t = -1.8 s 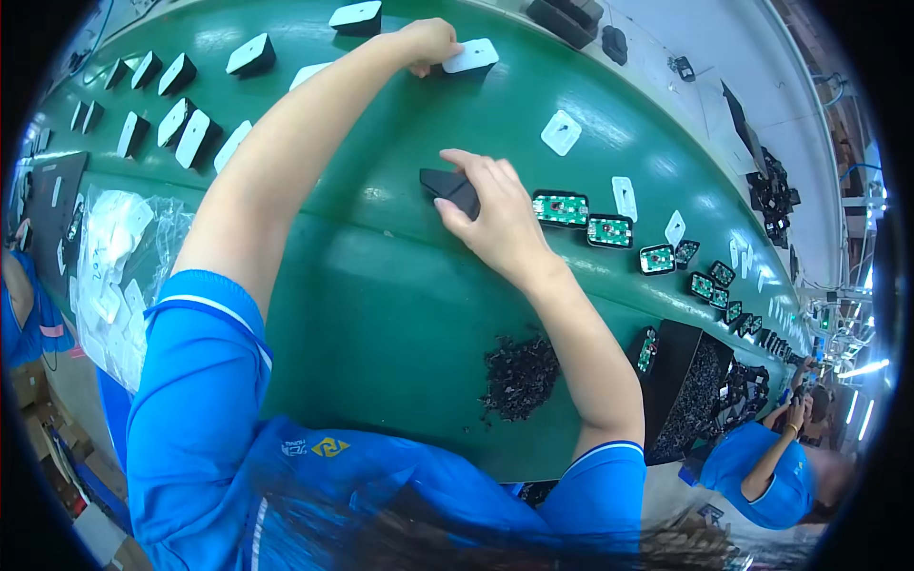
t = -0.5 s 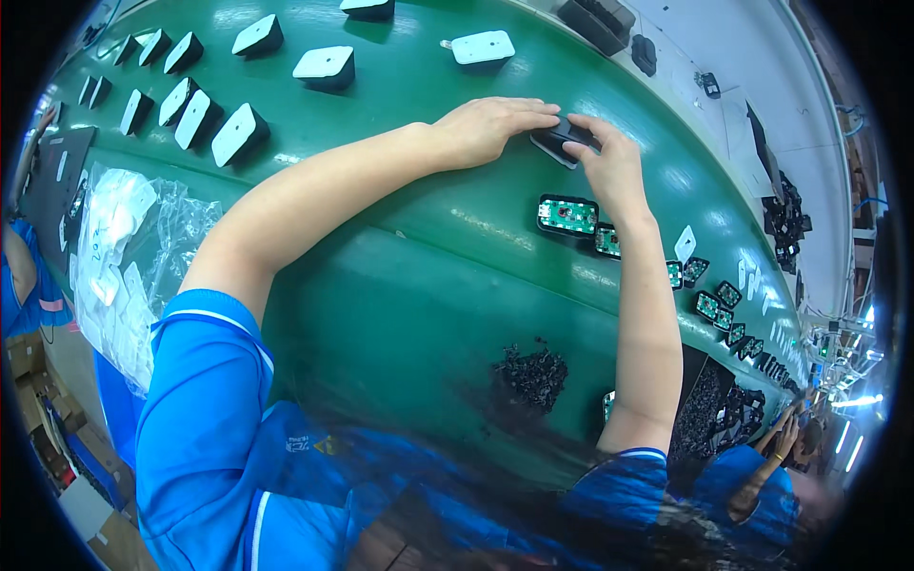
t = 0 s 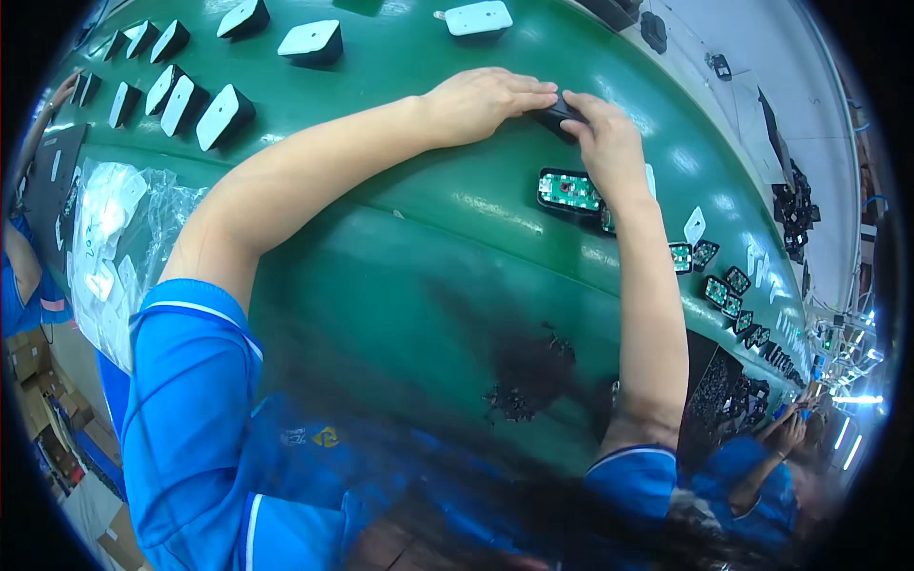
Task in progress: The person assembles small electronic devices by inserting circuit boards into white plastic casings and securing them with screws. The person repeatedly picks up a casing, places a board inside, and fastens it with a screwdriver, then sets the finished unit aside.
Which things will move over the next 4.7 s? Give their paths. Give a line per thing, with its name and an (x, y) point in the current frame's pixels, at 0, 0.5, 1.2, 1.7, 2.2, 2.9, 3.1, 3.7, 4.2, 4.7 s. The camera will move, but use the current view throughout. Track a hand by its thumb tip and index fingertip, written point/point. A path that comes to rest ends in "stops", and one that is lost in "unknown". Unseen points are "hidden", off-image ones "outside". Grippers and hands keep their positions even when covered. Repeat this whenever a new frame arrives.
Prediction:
black housing with circuit board: (561, 114) (510, 103) (433, 91) stops
white plastic cover: (538, 114) (512, 99) (437, 78) stops
black housing with circuit board: (570, 193) (570, 193) (550, 264) (552, 261) (634, 242) (635, 140) (633, 138) (639, 131) (608, 86) (603, 78)
white plastic cover: (650, 180) (650, 184) (650, 189) (642, 168) (635, 152) (625, 151) (624, 149) (617, 105) (610, 76) (603, 65)
black housing with circuit board: (608, 218) (608, 218) (608, 218) (608, 218) (608, 218) (608, 218) (608, 218) (608, 218) (607, 190) (629, 282)
left hand: (511, 113)/(553, 99) (499, 92)/(479, 87) (637, 175)/(603, 141) (634, 188)/(622, 164) (612, 159)/(624, 126) (580, 112)/(634, 120) (572, 109)/(627, 120) (616, 131)/(634, 110) (596, 66)/(576, 73) (693, 230)/(678, 186)
right hand: (567, 122)/(568, 97) (572, 166)/(586, 121) (542, 261)/(550, 235) (554, 276)/(567, 229) (634, 273)/(655, 234) (642, 147)/(647, 126) (639, 143)/(644, 123) (642, 121)/(639, 111) (581, 216)/(593, 175) (601, 282)/(607, 259)

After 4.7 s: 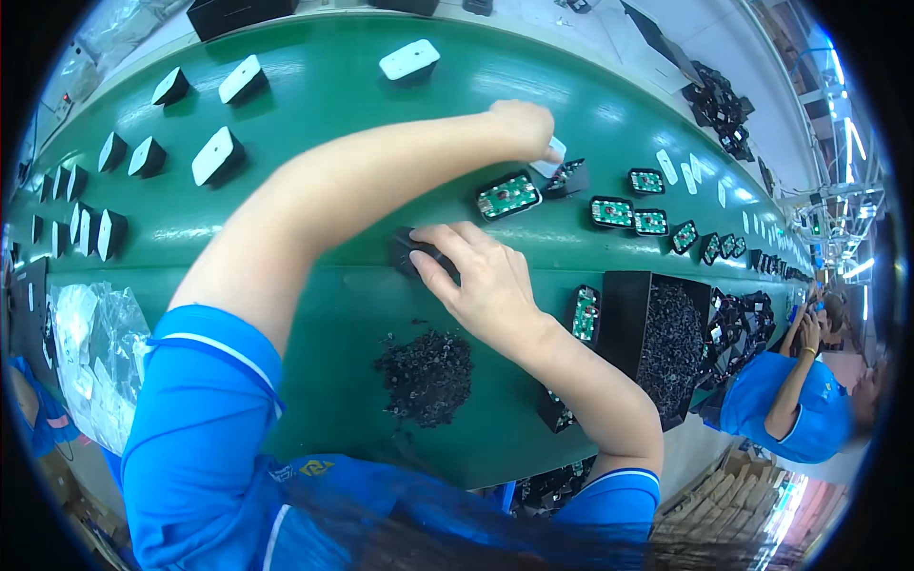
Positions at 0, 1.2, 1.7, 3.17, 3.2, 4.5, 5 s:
black housing with circuit board: (423, 253) (560, 170) (434, 132) (350, 119) (351, 117) (295, 122) (295, 122)
white plastic cover: (550, 156) (552, 126) (376, 144) (343, 112) (344, 111) (292, 111) (292, 111)
clear plastic bag of white covers: (97, 357) (97, 357) (97, 357) (97, 357) (97, 357) (125, 371) (123, 379)
left hand: (559, 167)/(529, 132) (537, 147)/(532, 114) (355, 155)/(360, 125) (340, 105)/(331, 106) (340, 103)/(330, 109) (115, 353)/(107, 355) (100, 350)/(67, 343)
right hand: (422, 263)/(423, 239) (558, 203)/(576, 152) (442, 149)/(442, 113) (419, 77)/(422, 71) (437, 73)/(439, 69) (286, 302)/(279, 282) (185, 364)/(168, 348)

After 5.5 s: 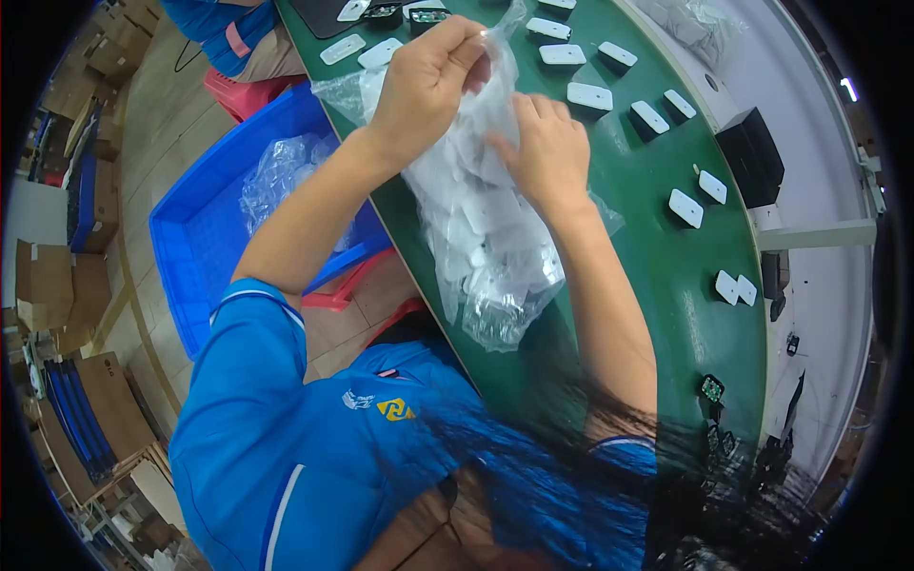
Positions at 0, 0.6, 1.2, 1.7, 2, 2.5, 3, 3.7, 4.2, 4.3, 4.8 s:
clear plastic bag of white covers: (474, 200) (495, 208) (509, 230) stops
white plastic cover: hidden hidden hidden (530, 461) (539, 479) (534, 494) (619, 406) (624, 423) (625, 421) (626, 420) (630, 410)
small black button piece: hidden hidden hidden hidden hidden (624, 446) (625, 439) (626, 429) (629, 424) (627, 423) (627, 411)
left hand: (472, 35)/(486, 48) (454, 161)/(456, 123) (468, 321)/(485, 281) (536, 440)/(543, 442) (543, 469)/(547, 473) (541, 473)/(551, 470) (597, 411)/(612, 389) (617, 424)/(633, 420) (619, 419)/(629, 419) (619, 417)/(637, 414) (623, 405)/(620, 407)
right hand: (494, 137)/(511, 102) (579, 164)/(601, 124) (628, 404)/(636, 393) (660, 434)/(668, 429) (660, 427)/(663, 428) (617, 452)/(631, 439) (606, 426)/(611, 413) (631, 430)/(645, 423) (629, 431)/(633, 430) (629, 429)/(634, 428) (621, 422)/(629, 425)

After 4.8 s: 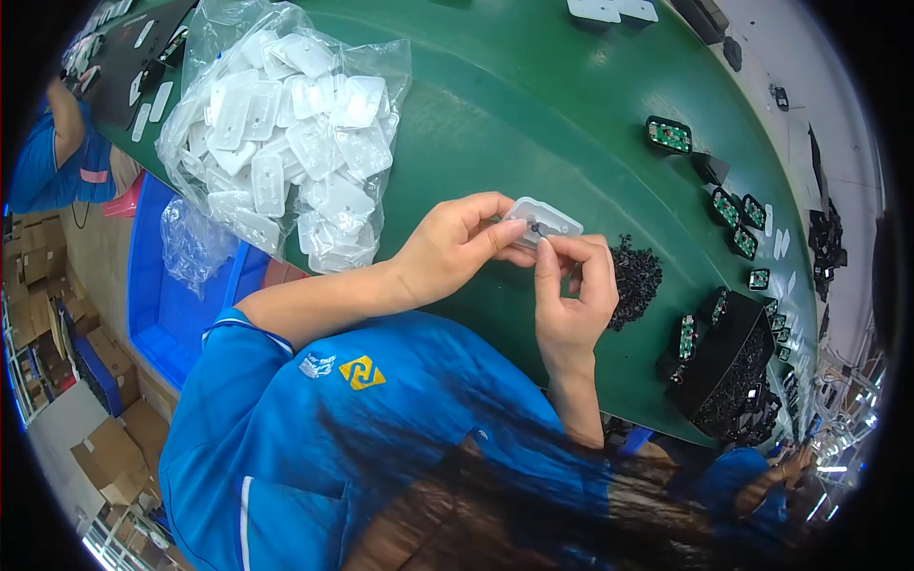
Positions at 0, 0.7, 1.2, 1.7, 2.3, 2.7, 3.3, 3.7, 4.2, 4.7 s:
white plastic cover: (541, 226) (534, 222) (522, 220) (525, 248) (529, 241) (532, 231) (536, 254) (538, 253) (515, 193) (528, 188)
small black button piece: (537, 228) (524, 229) (522, 229) (524, 232) (526, 236) (528, 238) (531, 244) (533, 247) (519, 184) (532, 187)
black housing with circuit board: (668, 136) (668, 136) (668, 136) (668, 136) (668, 136) (668, 136) (668, 136) (668, 136) (635, 107) (598, 195)
left hand: (519, 224)/(527, 228) (511, 239)/(518, 232) (510, 230)/(509, 232) (511, 249)/(512, 249) (516, 240)/(515, 239) (519, 236)/(512, 234) (524, 258)/(522, 254) (520, 237)/(530, 232) (518, 160)/(519, 152) (519, 228)/(523, 183)
right hand: (540, 247)/(552, 246) (526, 242)/(537, 244) (525, 243)/(544, 239) (521, 254)/(539, 249) (542, 244)/(560, 237) (528, 257)/(540, 248) (529, 266)/(545, 250) (537, 258)/(548, 247) (630, 123)/(643, 101) (595, 197)/(613, 176)

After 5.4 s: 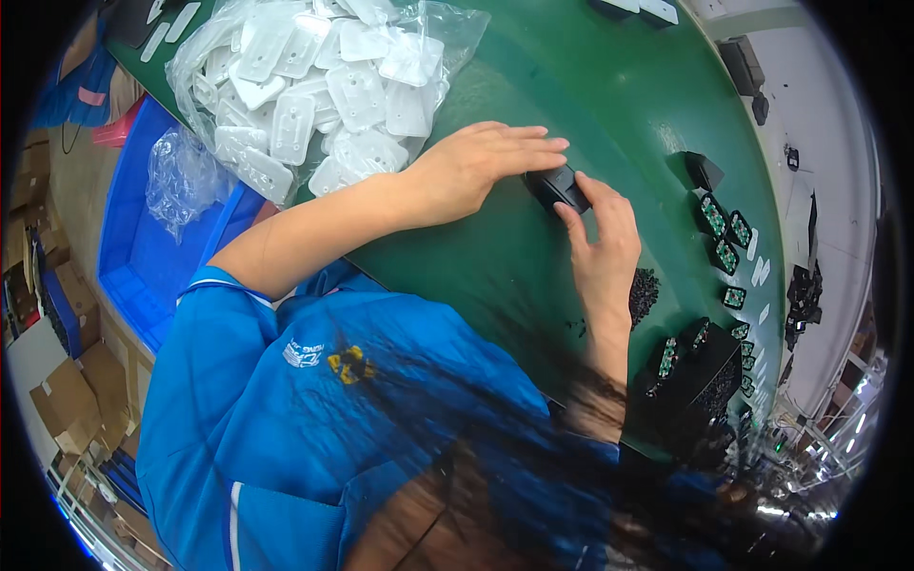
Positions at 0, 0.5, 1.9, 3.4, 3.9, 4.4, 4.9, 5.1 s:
white plastic cover: hidden hidden (659, 121) (654, 54) stops
black housing with circuit board: (557, 187) (567, 183) (660, 128) (649, 65) stops
white plastic cover: hidden hidden hidden hidden (370, 82) (596, 297) (612, 294) (609, 294)
small black button piece: hidden hidden hidden hidden (637, 283) (598, 303) (608, 305) (608, 290)
left hand: (506, 170)/(556, 160) (509, 192)/(556, 168) (661, 114)/(642, 105) (366, 73)/(358, 46) (348, 98)/(340, 72) (564, 292)/(591, 277) (576, 292)/(595, 288) (576, 285)/(610, 248)
right hand: (565, 206)/(584, 178) (563, 205)/(579, 173) (690, 119)/(672, 107) (647, 301)/(651, 297) (637, 284)/(644, 282) (598, 299)/(627, 275) (599, 303)/(606, 298) (598, 297)/(607, 298)

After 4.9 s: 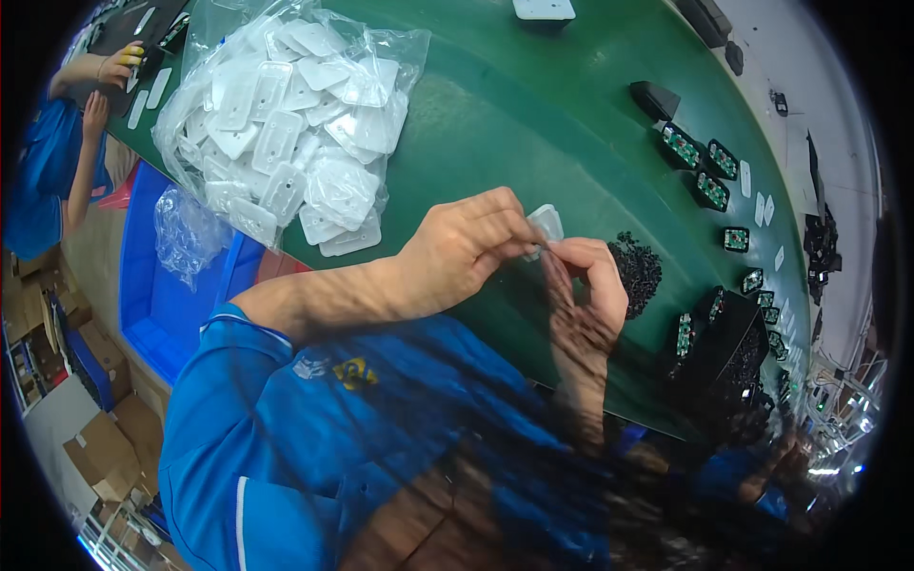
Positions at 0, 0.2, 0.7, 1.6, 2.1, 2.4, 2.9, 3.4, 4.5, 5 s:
white plastic cover: (541, 228) (543, 233) (550, 231) (551, 247) (523, 199) (518, 208) (528, 198) (535, 188) stops
small black button piece: (544, 244) (545, 231) (542, 236) (544, 248) (526, 191) (521, 197) (531, 194) (544, 188) hidden hidden
black housing with circuit board: (654, 100) (654, 100) (654, 100) (654, 100) (654, 100) (646, 79) (635, 148) (609, 267) (571, 287) (523, 251)
left hand: (521, 247)/(536, 236) (521, 242)/(545, 194) (528, 250)/(533, 237) (528, 243)/(539, 239) (520, 168)/(522, 162) (516, 176)/(518, 167) (525, 238)/(521, 185) (578, 269)/(600, 233) (565, 316)/(588, 246) (519, 277)/(535, 213)
right hand: (548, 253)/(553, 245) (550, 250)/(558, 247) (545, 244)/(553, 256) (548, 252)/(568, 257) (666, 126)/(684, 114) (649, 93)/(654, 63) (658, 164)/(638, 138) (616, 274)/(600, 254) (594, 279)/(612, 265) (553, 258)/(559, 245)

